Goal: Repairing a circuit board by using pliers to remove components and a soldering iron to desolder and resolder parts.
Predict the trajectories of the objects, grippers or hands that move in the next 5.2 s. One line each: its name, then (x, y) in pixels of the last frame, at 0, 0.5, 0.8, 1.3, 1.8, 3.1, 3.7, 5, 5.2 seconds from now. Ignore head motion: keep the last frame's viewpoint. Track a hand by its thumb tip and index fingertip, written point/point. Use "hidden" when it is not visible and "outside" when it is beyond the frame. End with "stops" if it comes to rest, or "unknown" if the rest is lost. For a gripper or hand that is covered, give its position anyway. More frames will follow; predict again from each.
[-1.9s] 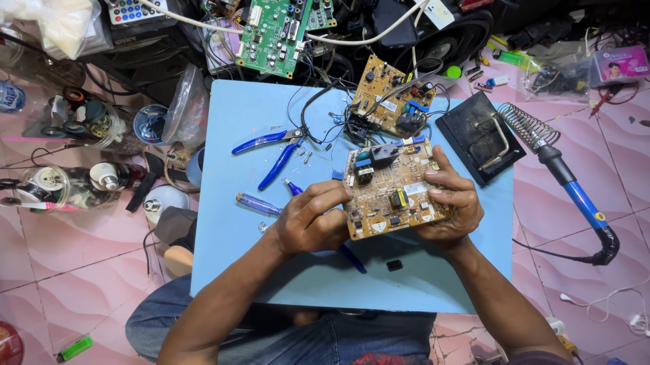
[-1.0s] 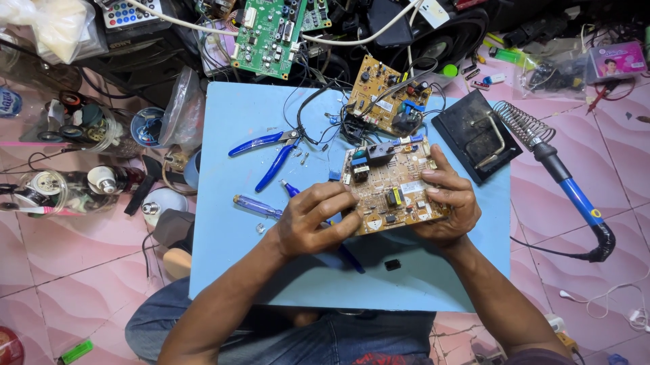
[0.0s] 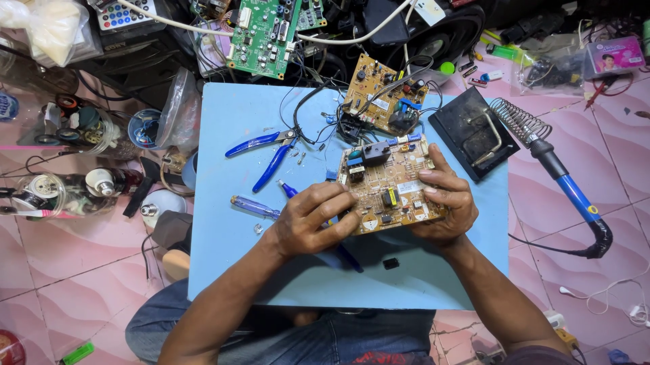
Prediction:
brown circuit board with green solder side: (388, 186) (386, 185) (387, 185) (389, 185) (387, 204) (384, 217) (380, 198) (385, 192) (386, 193)
left hand: (359, 217)/(363, 213) (365, 218)/(369, 213) (366, 218)/(371, 212) (367, 218)/(370, 212) (355, 205)/(362, 200) (344, 191)/(355, 198) (333, 189)/(348, 186) (331, 185)/(349, 175) (331, 184)/(349, 174)
right hand: (395, 202)/(423, 189) (393, 200)/(422, 189) (393, 197)/(421, 187) (397, 198)/(423, 185) (386, 205)/(416, 179) (426, 181)/(395, 184) (414, 200)/(407, 172) (419, 194)/(416, 166) (420, 195)/(415, 167)

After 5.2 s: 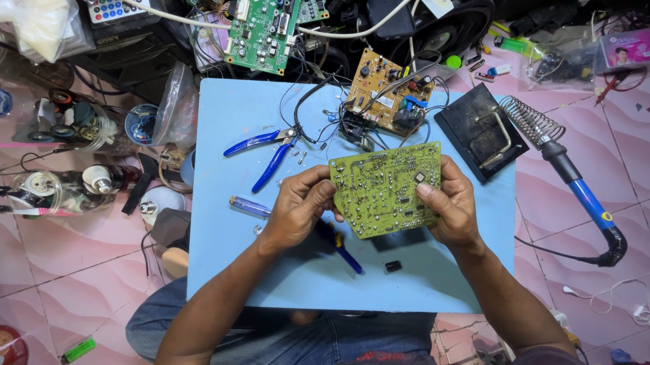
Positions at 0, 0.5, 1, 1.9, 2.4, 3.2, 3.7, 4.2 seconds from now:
left hand: (330, 181)/(349, 170) (329, 175)/(345, 165) (329, 181)/(345, 169) (337, 173)/(349, 162) (344, 177)/(355, 161) (350, 191)/(345, 168) stops
right hand: (422, 192)/(417, 163) (424, 194)/(415, 165) (424, 201)/(414, 169) (402, 194)/(403, 165) (398, 194)/(402, 163) (387, 197)/(398, 164) (382, 200)/(393, 165) (384, 196)/(393, 158)

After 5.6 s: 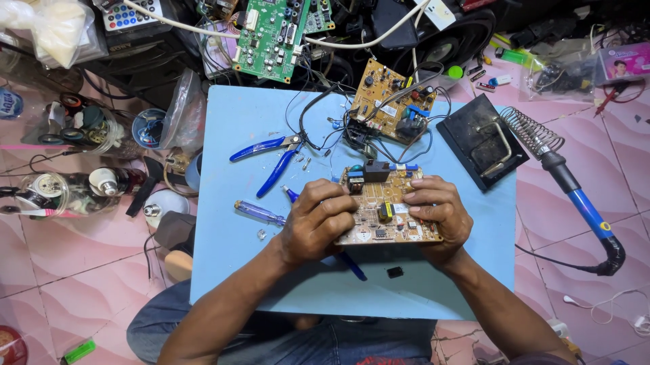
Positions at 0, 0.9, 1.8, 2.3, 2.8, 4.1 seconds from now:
left hand: (357, 236)/(355, 218) (357, 224)/(352, 217) (353, 205)/(348, 196) (347, 201)/(349, 192) (350, 200)/(352, 190) (363, 208)/(365, 207)
right hand: (397, 209)/(407, 211) (393, 213)/(410, 210) (392, 206)/(422, 165) (390, 209)/(408, 161) (393, 201)/(415, 171) (395, 207)/(419, 204)

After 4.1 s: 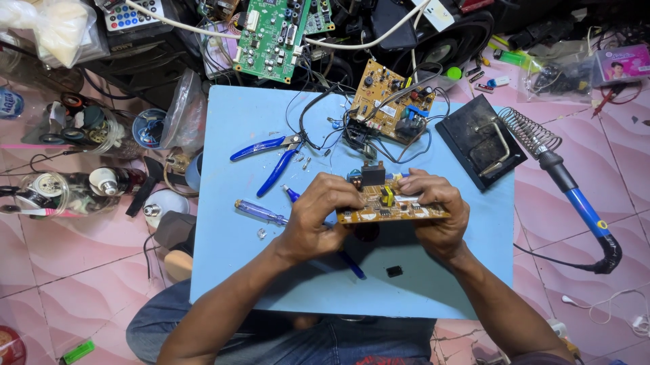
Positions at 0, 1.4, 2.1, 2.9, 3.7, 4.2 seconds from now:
brown circuit board with green solder side: (389, 201) (389, 202) (381, 198) (390, 187) (427, 202) (427, 202)
left hand: (363, 206)/(366, 205) (359, 207)/(360, 206) (350, 194)/(352, 190) (349, 198)/(356, 191) (387, 243)/(398, 233) (385, 243)/(395, 232)
right hand: (395, 205)/(419, 203) (397, 202)/(417, 203) (391, 201)/(409, 166) (381, 222)/(423, 141) (410, 199)/(451, 211) (397, 196)/(450, 204)

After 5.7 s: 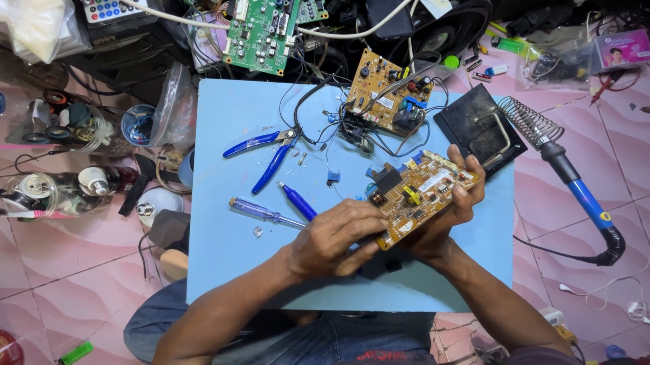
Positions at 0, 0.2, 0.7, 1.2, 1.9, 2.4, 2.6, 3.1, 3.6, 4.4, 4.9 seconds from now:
brown circuit board with green solder side: (419, 198) (420, 197) (397, 183) (394, 179) (384, 181) stops
small purple solder spool: (364, 229) (364, 229) (364, 229) (364, 229) (364, 229) (364, 229) (363, 225) (352, 213) (342, 203) stops
left hand: (378, 243)/(387, 224) (377, 248)/(390, 222) (358, 212)/(369, 197) (358, 206)/(368, 192) (347, 202)/(352, 202) (356, 230)/(343, 199) (369, 238)/(352, 203) (362, 224)/(351, 186) (332, 210)/(335, 177) (334, 161)/(337, 142) (336, 157)/(328, 150)
right hand: (387, 191)/(451, 189) (377, 206)/(453, 185) (370, 223)/(392, 175) (371, 226)/(375, 192) (369, 226)/(359, 197) (386, 227)/(369, 194) (384, 230)/(368, 197) (381, 229)/(363, 200) (379, 226)/(359, 199) (372, 228)/(360, 200) (372, 228)/(360, 201)

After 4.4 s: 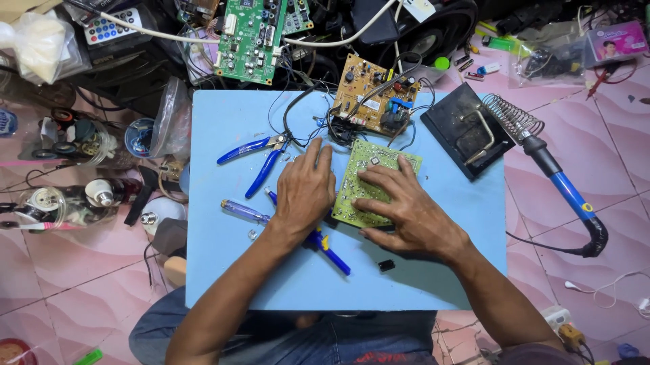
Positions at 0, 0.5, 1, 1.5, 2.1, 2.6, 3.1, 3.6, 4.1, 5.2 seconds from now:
left hand: (324, 165)/(327, 147) (326, 162)/(319, 155) (329, 157)/(321, 145) (325, 142)/(320, 128) (328, 144)/(326, 135) (327, 141)/(326, 136) (332, 155)/(330, 149) (347, 186)/(351, 179) (346, 186)/(342, 191) (346, 188)/(340, 195)
right hand: (363, 231)/(350, 203) (363, 231)/(350, 204) (364, 231)/(352, 204) (364, 231)/(352, 205) (363, 232)/(351, 206) (362, 232)/(350, 205) (362, 233)/(349, 204) (358, 232)/(350, 204) (355, 221)/(356, 205) (350, 217)/(356, 198)

